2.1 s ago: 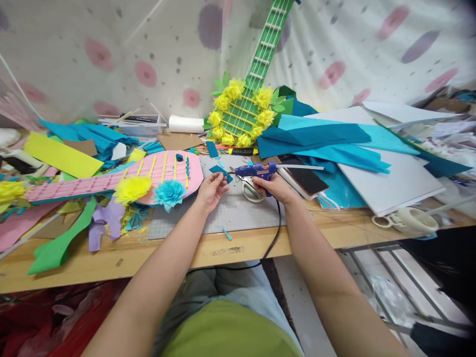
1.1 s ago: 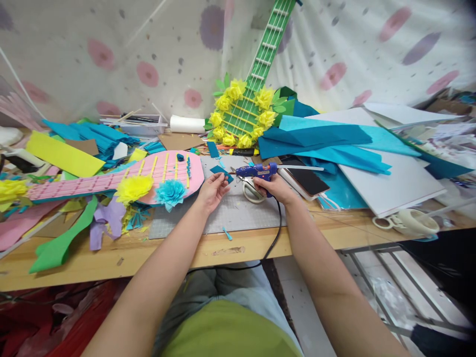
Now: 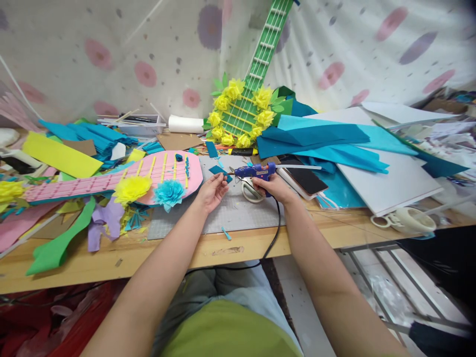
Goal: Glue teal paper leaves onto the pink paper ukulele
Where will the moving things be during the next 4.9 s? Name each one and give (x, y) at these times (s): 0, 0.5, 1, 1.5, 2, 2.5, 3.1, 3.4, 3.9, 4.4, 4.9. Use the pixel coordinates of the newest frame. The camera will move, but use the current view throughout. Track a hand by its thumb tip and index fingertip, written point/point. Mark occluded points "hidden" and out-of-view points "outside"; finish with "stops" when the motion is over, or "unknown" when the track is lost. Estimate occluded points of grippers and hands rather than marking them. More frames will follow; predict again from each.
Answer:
small teal paper leaf: (226, 176) (227, 177) (197, 161) (198, 176) (197, 177) stops
left hand: (223, 174)/(222, 176) (226, 174)/(223, 174) (197, 166)/(197, 163) (195, 176)/(198, 174) (194, 178)/(197, 176) (194, 177)/(198, 175) (195, 178)/(198, 176) (197, 160)/(194, 158) (142, 125)/(144, 130) (115, 134)/(112, 134) (82, 153)/(103, 159)
right hand: (250, 178)/(259, 187) (256, 173)/(260, 172) (256, 173)/(261, 173) (253, 176)/(259, 174) (254, 176)/(259, 172) (254, 176)/(259, 171) (254, 176)/(259, 171) (254, 176)/(259, 171) (262, 183)/(270, 177) (214, 166)/(218, 170) (196, 180)/(198, 177)

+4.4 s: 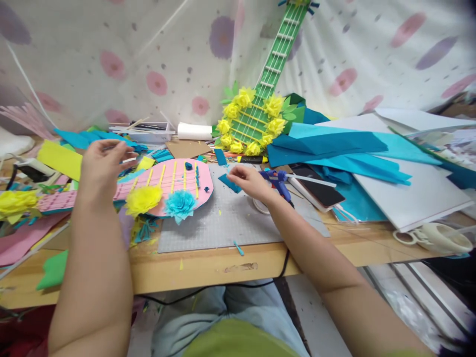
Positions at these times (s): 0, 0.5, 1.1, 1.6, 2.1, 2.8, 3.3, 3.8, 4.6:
left hand: (129, 145)/(126, 145) (96, 163)/(116, 168) (101, 166)/(119, 170) (100, 167)/(119, 170) (99, 167)/(118, 170) (98, 167)/(118, 171) (128, 156)/(131, 157) (216, 167)/(209, 177) (219, 165)/(213, 176)
right hand: (227, 176)/(230, 180) (208, 190)/(209, 186) (208, 191)/(209, 192) (209, 190)/(210, 191) (209, 191)/(209, 191) (212, 190)/(211, 186) (231, 184)/(231, 184) (223, 194)/(215, 182) (222, 194)/(213, 181)

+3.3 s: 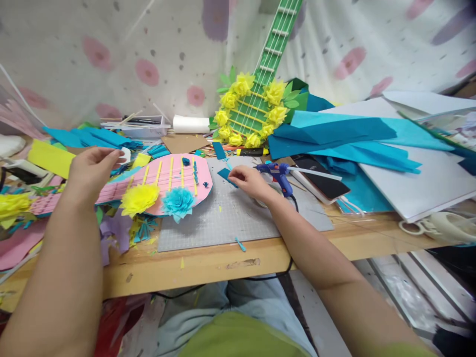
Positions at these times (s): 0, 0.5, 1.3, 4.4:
white-handled scissors: (261, 190) (261, 190) (261, 190) (234, 190)
left hand: (119, 154)/(123, 154) (213, 162)/(207, 172) (217, 159)/(211, 171) (114, 166)/(114, 169)
right hand: (230, 179)/(230, 179) (222, 190)/(213, 178) (221, 190)/(211, 176) (232, 201)/(241, 192)

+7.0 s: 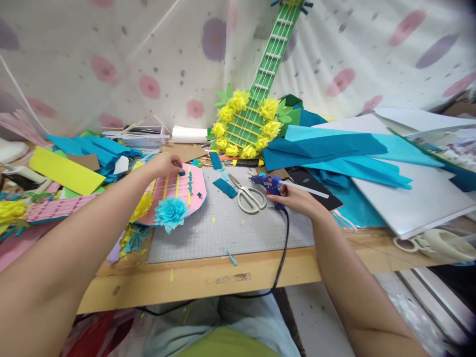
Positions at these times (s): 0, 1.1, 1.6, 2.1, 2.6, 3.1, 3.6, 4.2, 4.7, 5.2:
blue hot glue gun: (272, 184) (266, 181) (265, 181) (266, 182) (266, 182) (267, 182) (266, 181) (271, 179) (240, 169) (235, 186)
small teal paper leaf: (181, 172) (180, 183) (180, 185) (180, 188) (178, 189) (179, 188) (180, 189) (179, 191) (179, 191) hidden
small teal paper leaf: (180, 173) (180, 173) (180, 173) (180, 173) (180, 173) (180, 173) (180, 173) (180, 173) (181, 174) (192, 187)
left hand: (183, 171)/(180, 169) (186, 182)/(176, 184) (185, 184)/(179, 184) (183, 186)/(177, 188) (177, 186)/(175, 187) (178, 190)/(177, 181) (177, 191)/(176, 180) (175, 187)/(173, 184) (183, 178)/(182, 173) (196, 191)/(192, 189)
right hand: (267, 196)/(278, 197) (257, 188)/(262, 188) (258, 189)/(262, 188) (258, 189)/(262, 188) (258, 189)/(262, 189) (258, 189)/(262, 190) (258, 189)/(262, 190) (261, 185)/(265, 188) (230, 175)/(233, 184) (225, 193)/(230, 199)

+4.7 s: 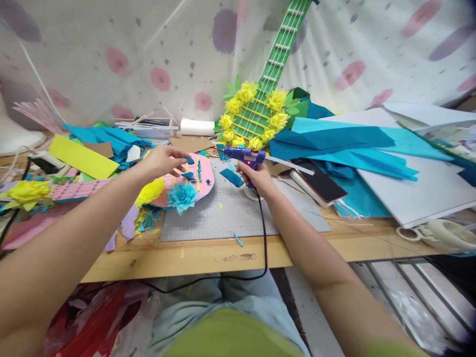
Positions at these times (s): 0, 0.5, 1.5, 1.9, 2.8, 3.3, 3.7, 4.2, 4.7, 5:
blue hot glue gun: (248, 157) (242, 173) (238, 177) (238, 176) (237, 176) (240, 175) (237, 177) (261, 163) (263, 164) (266, 167)
small teal paper leaf: (190, 161) (201, 174) (205, 176) (205, 176) (205, 175) (205, 175) (206, 175) (205, 171) (207, 159) (212, 158)
left hand: (193, 163)/(192, 160) (205, 177)/(201, 175) (206, 178)/(203, 177) (208, 178)/(204, 178) (206, 178)/(205, 178) (206, 178)/(205, 177) (208, 177)/(205, 176) (207, 174)/(205, 171) (211, 173)/(208, 163) (211, 172)/(218, 158)
right hand: (238, 162)/(240, 172) (233, 179)/(237, 186) (229, 183)/(232, 185) (230, 182)/(232, 184) (229, 183)/(229, 182) (231, 182)/(230, 179) (229, 184)/(228, 181) (252, 168)/(254, 166) (262, 180)/(272, 176) (234, 175)/(236, 166)

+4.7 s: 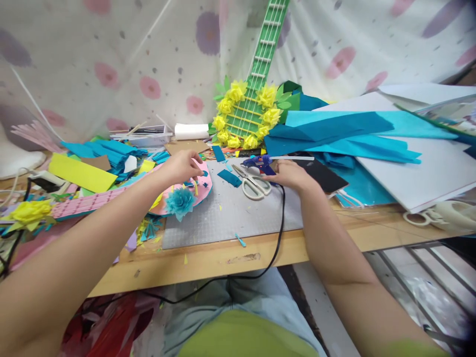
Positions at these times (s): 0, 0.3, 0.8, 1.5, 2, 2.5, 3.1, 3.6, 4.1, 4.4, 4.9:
small teal paper leaf: (202, 163) (207, 162) (214, 160) (213, 176) (209, 181) stops
left hand: (207, 177)/(203, 167) (207, 176)/(213, 161) (206, 173)/(212, 159) (179, 163)/(186, 162) (201, 165)/(203, 170) (210, 168)/(209, 169) (209, 169)/(207, 172) (210, 169)/(209, 172) (211, 170)/(209, 173) (210, 170)/(207, 174) (206, 183)/(211, 170)
right hand: (260, 179)/(270, 174) (230, 177)/(232, 168) (212, 176)/(208, 163) (215, 176)/(219, 172) (209, 181)/(215, 177) (208, 183)/(215, 177) (208, 183)/(215, 179) (208, 184)/(215, 179) (212, 185)/(215, 178) stops

